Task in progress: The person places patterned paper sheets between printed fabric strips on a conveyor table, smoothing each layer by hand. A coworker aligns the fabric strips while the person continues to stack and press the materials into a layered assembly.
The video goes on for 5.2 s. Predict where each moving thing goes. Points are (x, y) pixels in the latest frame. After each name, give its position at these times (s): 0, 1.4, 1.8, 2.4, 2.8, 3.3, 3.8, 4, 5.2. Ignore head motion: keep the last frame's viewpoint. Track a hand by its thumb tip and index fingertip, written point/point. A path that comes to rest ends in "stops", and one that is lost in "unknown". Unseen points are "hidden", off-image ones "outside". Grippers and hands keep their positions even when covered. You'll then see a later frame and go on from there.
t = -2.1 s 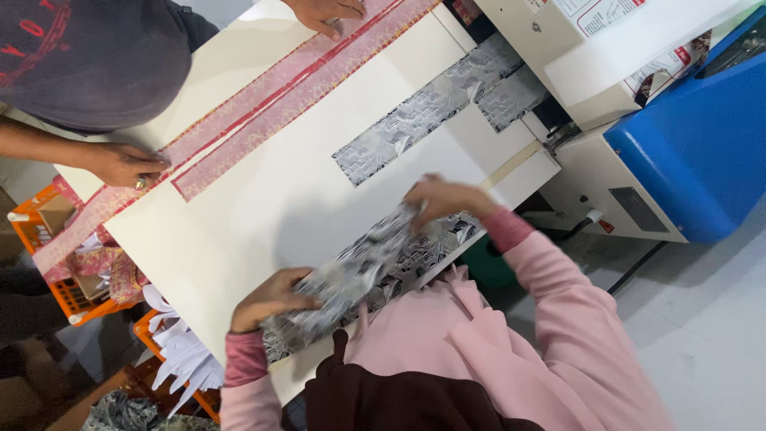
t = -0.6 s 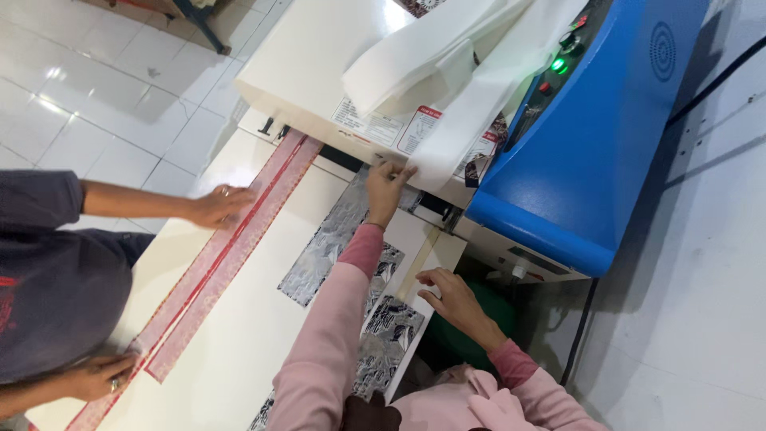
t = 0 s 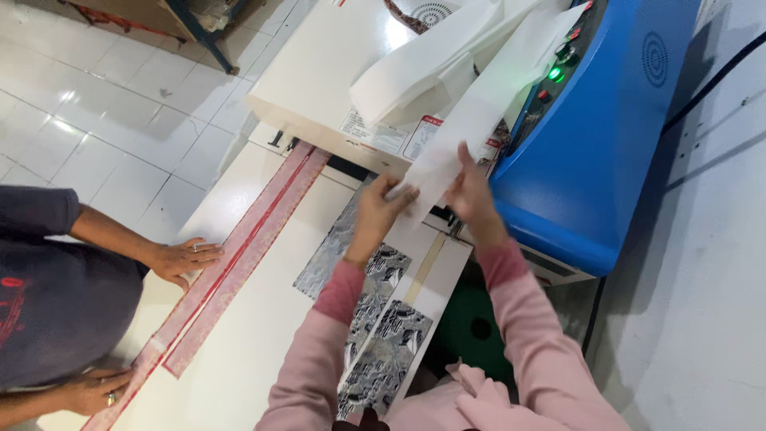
black and grey patterned fabric strip: (373, 290) (373, 290) (373, 290) (373, 290) (373, 290) (373, 290) (326, 370) (322, 374) (348, 341)
translucent white paper strip: (485, 110) (371, 368) (365, 381) outside outside (349, 357) (357, 346) (355, 349) (364, 330)
translucent white paper strip: hidden (523, 99) (567, 73) (547, 97) stops
left hand: (414, 190)/(408, 187) outside outside outside outside outside outside outside outside
right hand: (458, 152)/(446, 148) (512, 110)/(517, 108) (525, 121)/(545, 82) (425, 360)/(377, 339) (424, 411)/(406, 401) (430, 247)/(434, 244) (432, 243)/(435, 220) (429, 241)/(432, 218) (406, 273)/(419, 241)

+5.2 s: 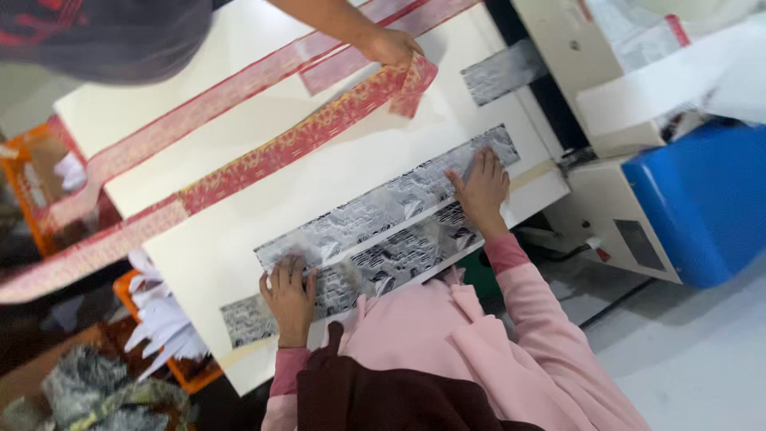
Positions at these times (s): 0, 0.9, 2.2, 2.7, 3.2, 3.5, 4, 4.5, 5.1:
black and grey patterned fabric strip: (389, 201) (449, 167) (473, 128) stops
black and grey patterned fabric strip: (359, 273) (359, 273) (376, 268) (333, 189) (313, 188) stops
translucent white paper strip: (389, 199) (446, 166) (473, 127) stops
translucent white paper strip: (735, 86) (735, 86) (735, 86) (735, 86) (735, 86) (735, 86) outside (551, 115) (406, 203)
left hand: (314, 270)/(301, 256) (378, 239)/(367, 215) (372, 287)/(367, 277) (227, 248)/(223, 249) (291, 227)/(273, 209) (468, 185)/(468, 166) (561, 187)/(563, 168) (504, 170)/(500, 159) (326, 305)/(337, 277)
right hand: (451, 172)/(482, 150) (506, 126)/(554, 111) (457, 250)/(455, 232) (437, 117)/(444, 107) (511, 118)/(541, 117) (555, 135)/(588, 126) outside (529, 172)/(533, 153) (477, 118)/(473, 107)

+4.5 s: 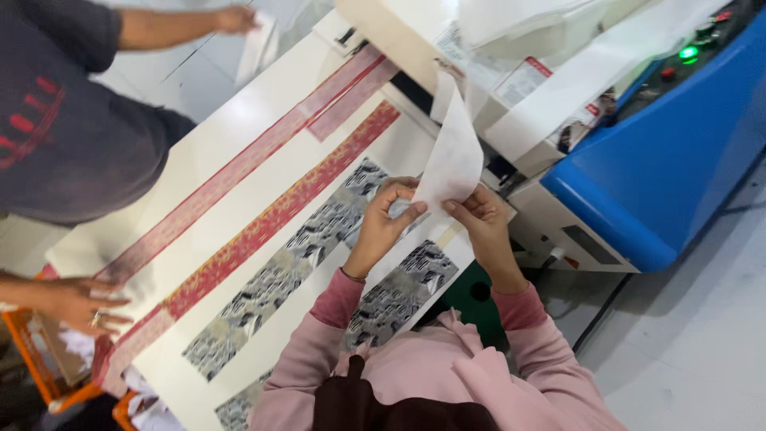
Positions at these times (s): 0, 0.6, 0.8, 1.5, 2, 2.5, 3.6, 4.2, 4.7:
black and grey patterned fabric strip: (287, 266) (287, 266) (287, 266) (292, 260) (306, 239) (301, 245) (360, 193) (376, 177) (376, 177)
black and grey patterned fabric strip: (393, 299) (393, 299) (393, 299) (393, 299) (393, 299) (393, 299) (393, 299) (393, 299) (354, 333)
translucent white paper strip: (452, 153) (374, 251) (326, 263) (300, 258) (316, 235) (309, 242) (362, 193) (376, 175) (376, 175)
left hand: (424, 208)/(418, 199) (305, 371)/(314, 342) (238, 377)/(241, 365) (215, 348)/(194, 351) (217, 335)/(192, 340) (208, 340)/(187, 343) (318, 266)/(300, 248) (327, 285)/(313, 273) (349, 320)/(343, 316)
right hand: (449, 203)/(448, 187) (396, 171)/(392, 163) (381, 159)/(382, 157) (367, 170)/(373, 141) (370, 157)/(375, 128) (375, 162)/(379, 138) (400, 139)/(432, 111) (405, 186)/(420, 159) (373, 311)/(362, 295)

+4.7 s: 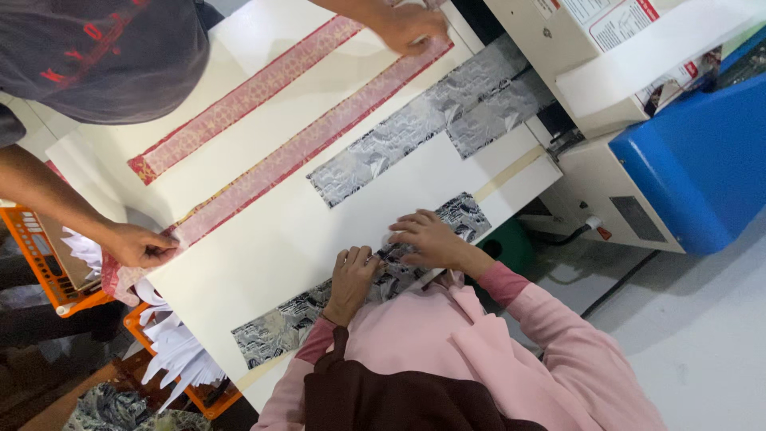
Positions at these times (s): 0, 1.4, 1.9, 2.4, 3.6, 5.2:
black and grey patterned fabric strip: (377, 275) (362, 224) (411, 200) (411, 200) (411, 200) (380, 205)
translucent white paper strip: (652, 50) (652, 50) (652, 50) (697, 31) (525, 116) (378, 202)
left hand: (381, 264)/(375, 259) (261, 292)/(249, 294) (408, 178)/(401, 163) (597, 75)/(579, 76) (365, 204)/(360, 201) (272, 275)/(249, 275)
right hand: (407, 258)/(397, 240) (425, 203)/(445, 162) (460, 197)/(469, 173) (509, 215)/(521, 196) outside (479, 133)/(490, 114)

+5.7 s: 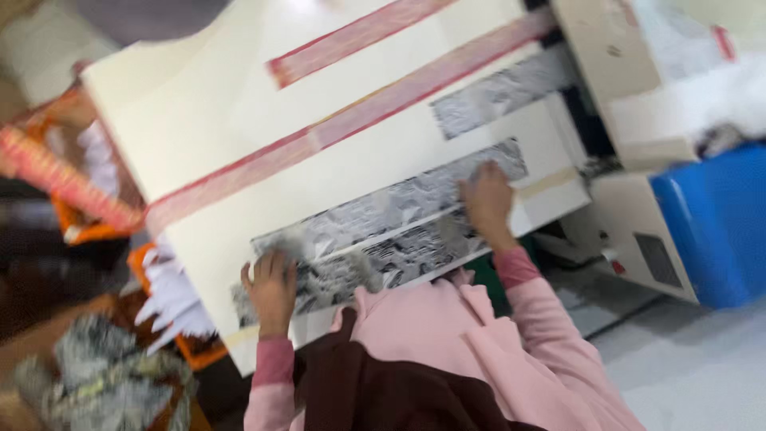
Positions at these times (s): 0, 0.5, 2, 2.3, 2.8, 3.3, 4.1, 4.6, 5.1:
black and grey patterned fabric strip: (389, 205) (462, 182) (509, 151) stops
black and grey patterned fabric strip: (365, 268) (365, 268) (383, 268) (383, 263) (348, 194) (358, 171) stops
translucent white paper strip: (389, 202) (467, 179) (509, 149) stops
translucent white paper strip: hidden hidden hidden hidden outside outside outside outside (691, 66)
left hand: (293, 263)/(284, 253) (355, 246)/(349, 226) (386, 267)/(392, 254) (377, 291)/(374, 276) (242, 249)/(238, 245) (318, 206)/(305, 191) outside outside/(749, 37) outside
right hand: (465, 184)/(485, 177) (502, 145)/(551, 134) (421, 267)/(412, 245) (460, 264)/(456, 246) (460, 124)/(470, 121) (471, 132)/(485, 120) (556, 226)/(562, 217) (757, 99)/outside outside

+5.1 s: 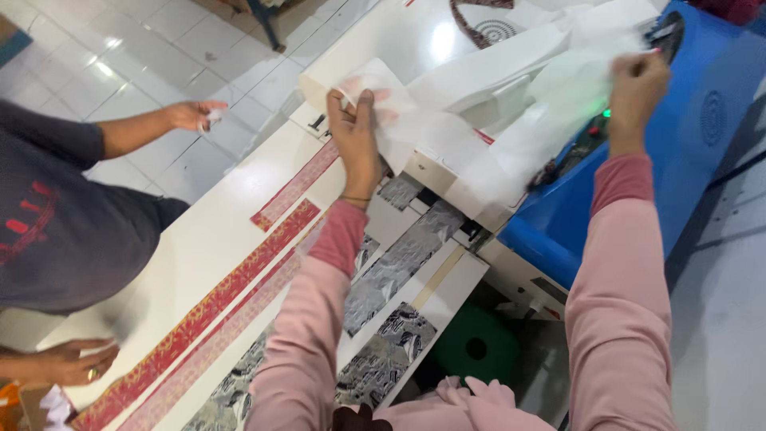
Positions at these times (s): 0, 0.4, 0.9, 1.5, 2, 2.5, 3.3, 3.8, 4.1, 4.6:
black and grey patterned fabric strip: (245, 374) (245, 374) (245, 374) (278, 336) (285, 327) (286, 314) (290, 323) (331, 270) (336, 262) (343, 255)
translucent white paper strip: (479, 150) (378, 192) (301, 312) (285, 331) (292, 323) (296, 308) (292, 320) (332, 268) (337, 260) (343, 253)
left hand: (365, 93)/(357, 84) (372, 204)/(349, 156) outside/(228, 420) (202, 429)/outside (203, 429)/outside (210, 417)/(205, 424) (242, 427)/(220, 424) (298, 361)/(277, 344) (307, 348)/(286, 331) (351, 381)/(340, 371)
right hand: (607, 50)/(616, 58) (399, 179)/(378, 172) (367, 189)/(361, 187) (353, 237)/(359, 230) (361, 232)/(366, 215) (357, 228)/(362, 209) (338, 268)/(354, 241) (362, 220)/(394, 190) (369, 212)/(402, 183) (371, 282)/(371, 262)

